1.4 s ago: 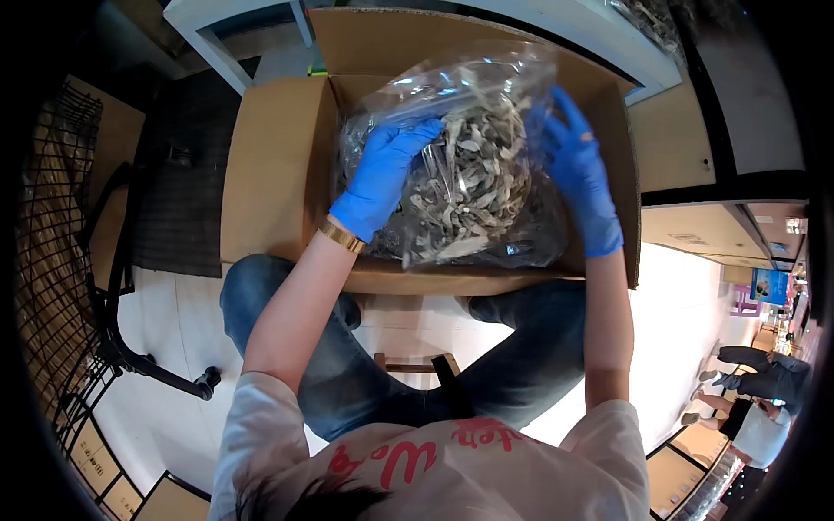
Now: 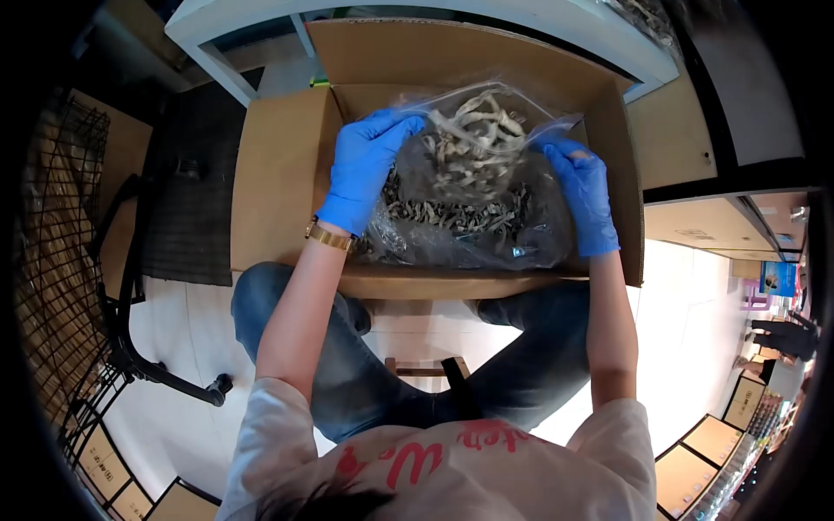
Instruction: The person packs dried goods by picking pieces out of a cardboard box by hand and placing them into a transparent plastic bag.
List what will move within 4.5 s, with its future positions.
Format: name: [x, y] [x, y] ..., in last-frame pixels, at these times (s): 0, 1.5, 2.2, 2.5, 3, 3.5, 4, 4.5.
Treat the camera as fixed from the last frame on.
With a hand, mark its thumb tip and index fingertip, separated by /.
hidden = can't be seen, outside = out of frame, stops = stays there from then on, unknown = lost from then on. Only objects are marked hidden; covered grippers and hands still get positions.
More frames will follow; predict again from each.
clear zip bag of pale dried strips: [474, 146] [382, 112] [455, 178] [484, 135] [544, 97] [550, 84] [583, 78] [497, 75]
left hand: [418, 130]/[424, 114] [270, 97]/[288, 78] [418, 134]/[429, 131] [363, 127]/[344, 117] [405, 133]/[419, 137] [403, 130]/[415, 123] [407, 118]/[420, 104] [378, 111]/[423, 103]
right hand: [549, 153]/[541, 144] [494, 145]/[480, 146] [505, 210]/[499, 152] [575, 138]/[566, 121] [647, 140]/[641, 117] [679, 165]/[671, 143] [685, 190]/[685, 170] [640, 134]/[633, 116]

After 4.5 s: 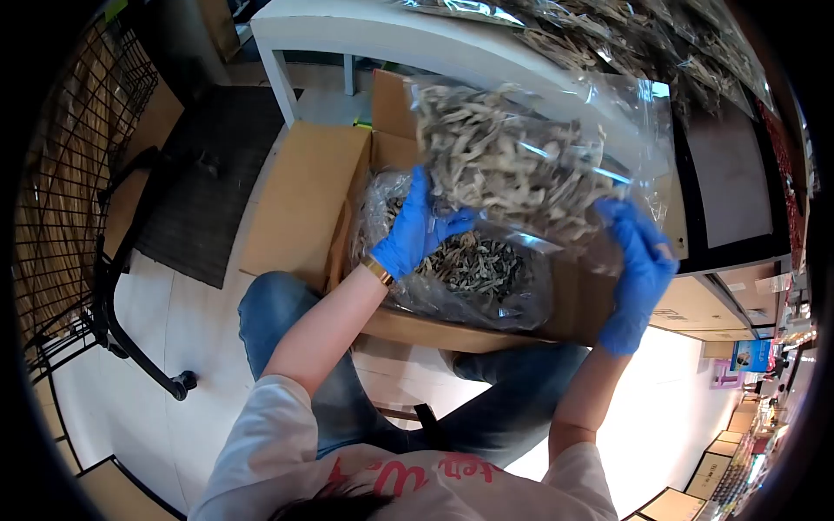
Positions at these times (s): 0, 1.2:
left hand: [429, 169]/[462, 171] [458, 192]/[431, 172]
right hand: [622, 220]/[620, 207] [615, 181]/[614, 161]

